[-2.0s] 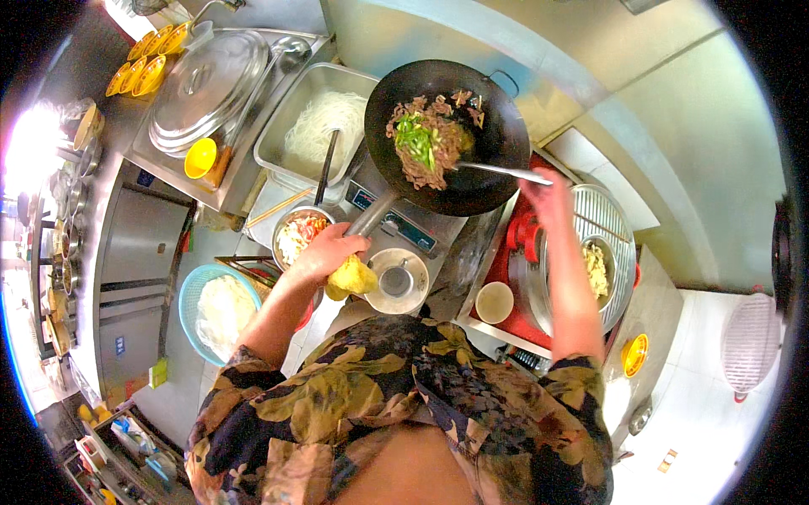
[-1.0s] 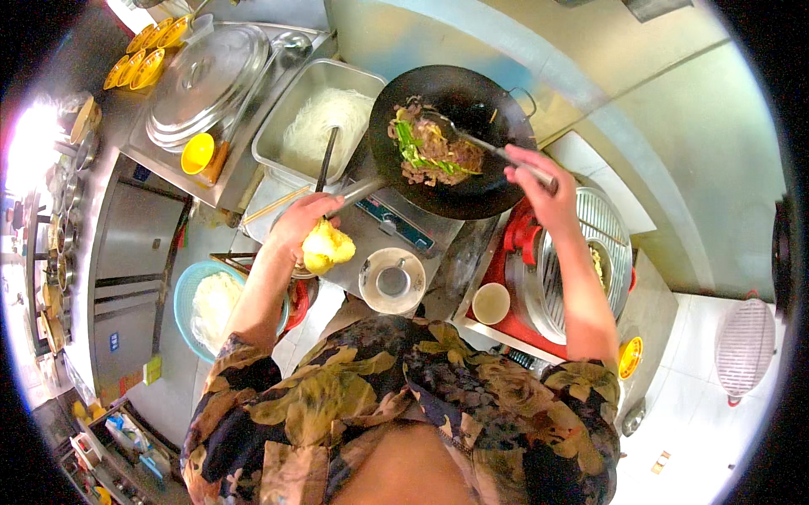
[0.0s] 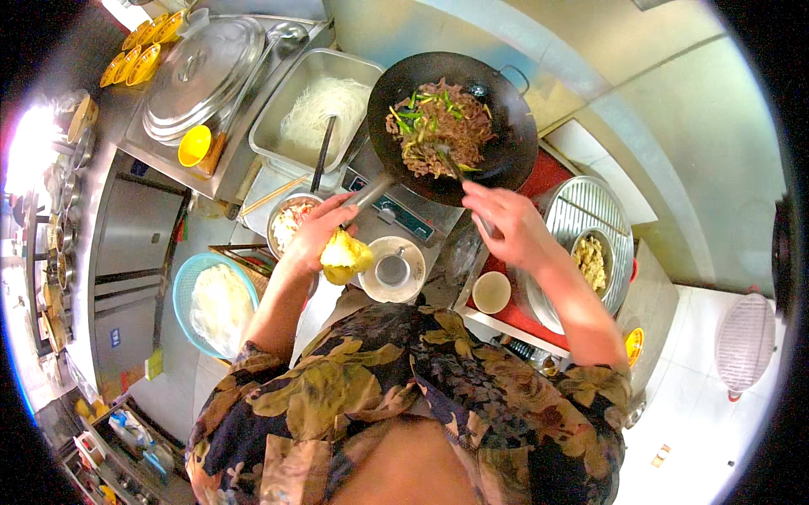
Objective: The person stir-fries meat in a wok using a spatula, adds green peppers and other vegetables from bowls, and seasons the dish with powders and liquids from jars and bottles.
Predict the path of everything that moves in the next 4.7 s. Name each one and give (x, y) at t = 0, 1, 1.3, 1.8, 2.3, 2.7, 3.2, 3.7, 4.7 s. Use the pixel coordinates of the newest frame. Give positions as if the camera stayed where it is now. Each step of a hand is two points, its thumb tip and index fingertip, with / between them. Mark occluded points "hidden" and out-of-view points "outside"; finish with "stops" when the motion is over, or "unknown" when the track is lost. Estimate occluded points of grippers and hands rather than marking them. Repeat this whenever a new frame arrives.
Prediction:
long metal spatula: (463, 182) (559, 159) (521, 123) (475, 193) (530, 134) (498, 128) (502, 153) (491, 155) (470, 198)
yellow cloth: (344, 256) (351, 265) (350, 265) (350, 261) (350, 263) (353, 263) (357, 262) (357, 265) (326, 283)
left hand: (353, 206)/(357, 195) (359, 212)/(363, 201) (360, 214)/(364, 202) (360, 213)/(364, 200) (360, 214)/(363, 201) (361, 215)/(364, 202) (364, 216)/(367, 203) (364, 216)/(365, 204) (326, 227)/(340, 242)
right hand: (483, 214)/(474, 198) (582, 175)/(580, 170) (539, 134)/(538, 129) (500, 243)/(491, 227) (549, 147)/(550, 139) (544, 139)/(539, 135) (556, 149)/(549, 149) (513, 185)/(511, 167) (493, 227)/(490, 208)

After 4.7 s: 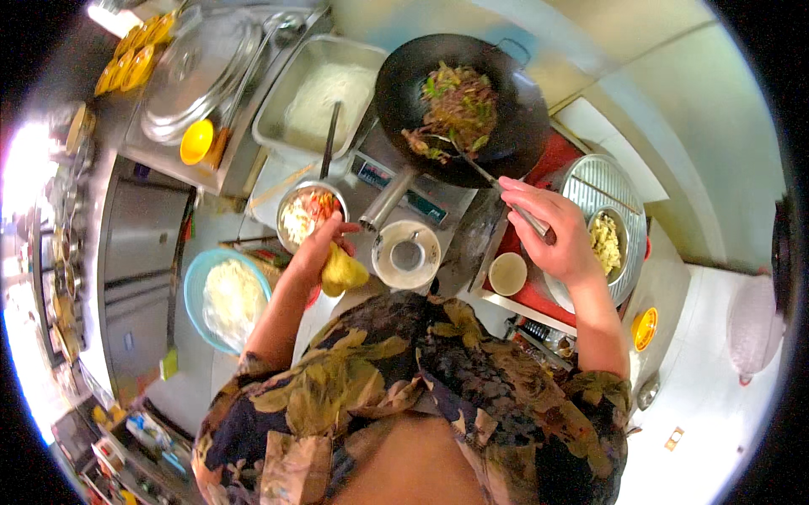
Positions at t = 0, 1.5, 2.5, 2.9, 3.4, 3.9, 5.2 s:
long metal spatula: (489, 179) (490, 155) (563, 150) (538, 151) (511, 149) (533, 143) (528, 180)
stainless steel bowl: (312, 216) (263, 191) (385, 81) (410, 77) (415, 78) (395, 70) (402, 66)
yellow cloth: (341, 271) (271, 264) (344, 138) (365, 124) (368, 118) (349, 110) (354, 109)
left hand: (338, 214)/(353, 229) (253, 234)/(265, 225) (352, 99)/(360, 103) (386, 92)/(388, 97) (387, 84)/(385, 88) (367, 75)/(364, 79) (368, 70)/(373, 76)
right hand: (513, 209)/(509, 189) (498, 188)/(493, 176) (580, 199)/(579, 189) (556, 200)/(559, 191) (526, 202)/(524, 197) (545, 199)/(547, 192) (536, 223)/(538, 213)

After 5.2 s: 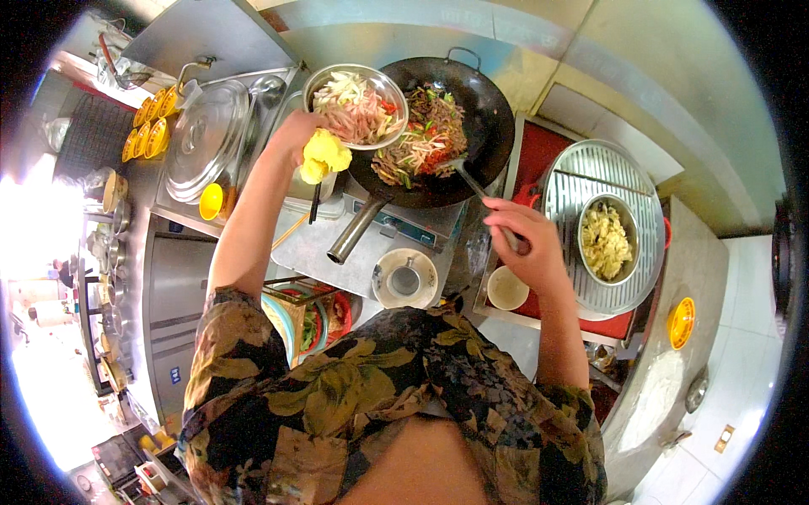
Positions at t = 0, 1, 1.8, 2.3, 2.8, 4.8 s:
long metal spatula: (477, 188) (448, 176) (447, 183) (488, 156) (512, 189) (411, 203)
stainless steel bowl: (356, 107) (314, 139) (310, 145) (353, 117) (408, 89) (364, 88)
yellow cloth: (324, 155) (295, 197) (290, 208) (328, 163) (332, 111) (340, 167)
left hand: (327, 119)/(334, 123) (293, 161)/(294, 151) (285, 173)/(289, 158) (330, 119)/(320, 103) (377, 111)/(388, 62) (326, 115)/(310, 78)
right hand: (496, 231)/(493, 220) (469, 197)/(463, 191) (472, 201)/(467, 194) (512, 197)/(510, 182) (512, 225)/(514, 214) (362, 115)/(359, 108)

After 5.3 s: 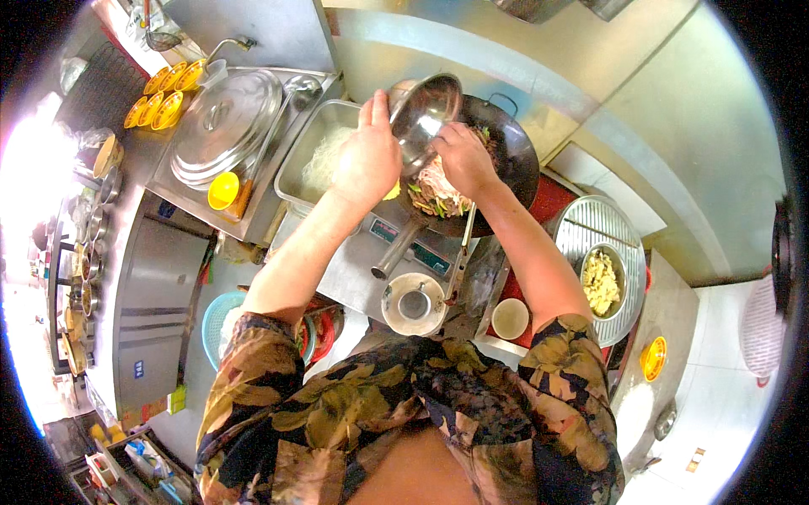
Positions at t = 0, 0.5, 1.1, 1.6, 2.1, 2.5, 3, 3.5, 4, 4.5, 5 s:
long metal spatula: (469, 226) (467, 221) (547, 162) (496, 176) (480, 191) (480, 186) (517, 167) (508, 152) (485, 182) (521, 151) (485, 164)
stainless steel bowl: (422, 119) (275, 252) (326, 258) stops
yellow cloth: (392, 191) (286, 305) (326, 319) (376, 306) (394, 306) (401, 310) (399, 307) (382, 298) stops
left hand: (382, 139)/(369, 96) (262, 283)/(259, 275) (311, 291)/(305, 298) (386, 258)/(404, 268) (399, 263)/(407, 265) (404, 265)/(411, 268) (402, 265)/(404, 268) (389, 257)/(385, 265) stops
right hand: (445, 157)/(440, 151) (472, 281)/(454, 265) (580, 147)/(576, 145) (519, 195)/(515, 182) (487, 220)/(483, 205) (488, 212)/(483, 197) (529, 176)/(530, 168) (547, 153)/(543, 151) (534, 186)/(527, 187) (548, 155)/(545, 151) (516, 186)/(513, 174)

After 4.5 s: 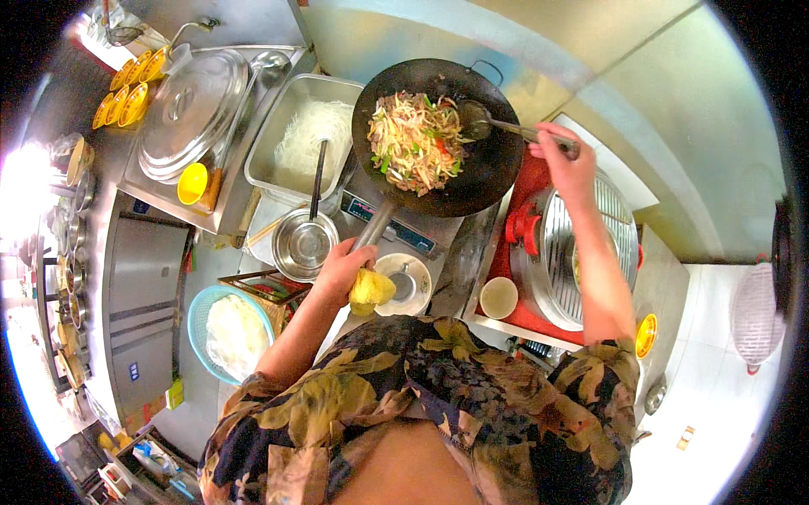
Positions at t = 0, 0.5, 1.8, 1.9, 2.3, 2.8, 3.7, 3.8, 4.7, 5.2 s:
long metal spatula: (516, 129) (477, 143) (508, 183) (487, 179) (484, 171) (499, 148) (537, 144) (515, 135) (483, 137) (469, 162)
left hand: (375, 246)/(371, 252) (373, 245)/(371, 251) (384, 248)/(383, 254) (384, 249)/(383, 255) (383, 249)/(385, 249) (381, 249)/(380, 257) (373, 245)/(372, 230) stops
right hand: (543, 131)/(540, 126) (508, 165)/(504, 150) (544, 151)/(538, 158) (523, 155)/(515, 160) (537, 162)/(519, 165) (562, 154)/(547, 154) (560, 152)/(560, 146) (537, 144)/(539, 136) (512, 154)/(508, 140) (474, 190)/(469, 178)

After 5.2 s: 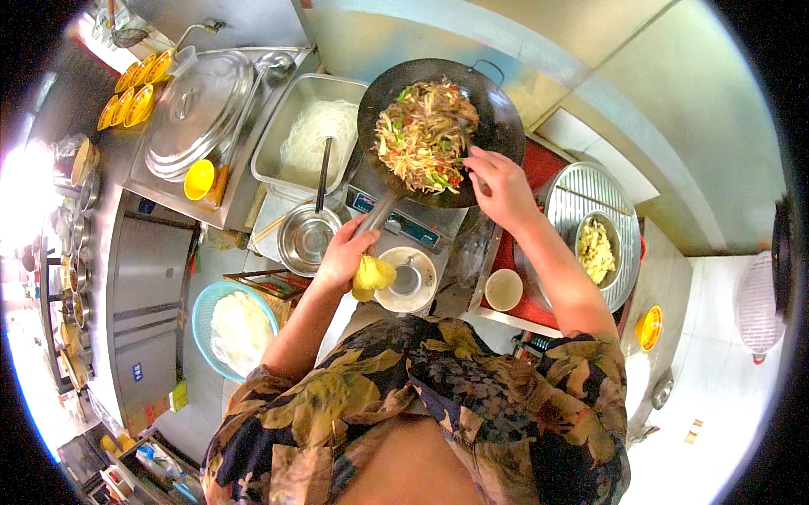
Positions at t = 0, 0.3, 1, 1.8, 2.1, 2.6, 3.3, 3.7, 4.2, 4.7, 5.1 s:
long metal spatula: (469, 151) (451, 180) (524, 128) (471, 91) (489, 158) (490, 162) (488, 203) (497, 191) (542, 133) (510, 122) (473, 149)
yellow cloth: (372, 275) (372, 276) (355, 265) (346, 253) (345, 249) (353, 260) (359, 267) (375, 282) stops
left hand: (376, 234)/(376, 220) (376, 233)/(375, 218) (358, 223)/(358, 210) (344, 209)/(342, 200) (342, 206)/(338, 198) (351, 216)/(350, 209) (360, 220)/(359, 209) (376, 235)/(373, 222) stops
right hand: (475, 179)/(469, 167) (468, 217)/(457, 200) (542, 135)/(540, 127) (507, 96)/(503, 88) (526, 173)/(517, 167) (503, 189)/(496, 176) (515, 227)/(507, 216) (522, 217)/(514, 207) (565, 126)/(566, 123) (548, 119)/(544, 115) (523, 150)/(515, 150)

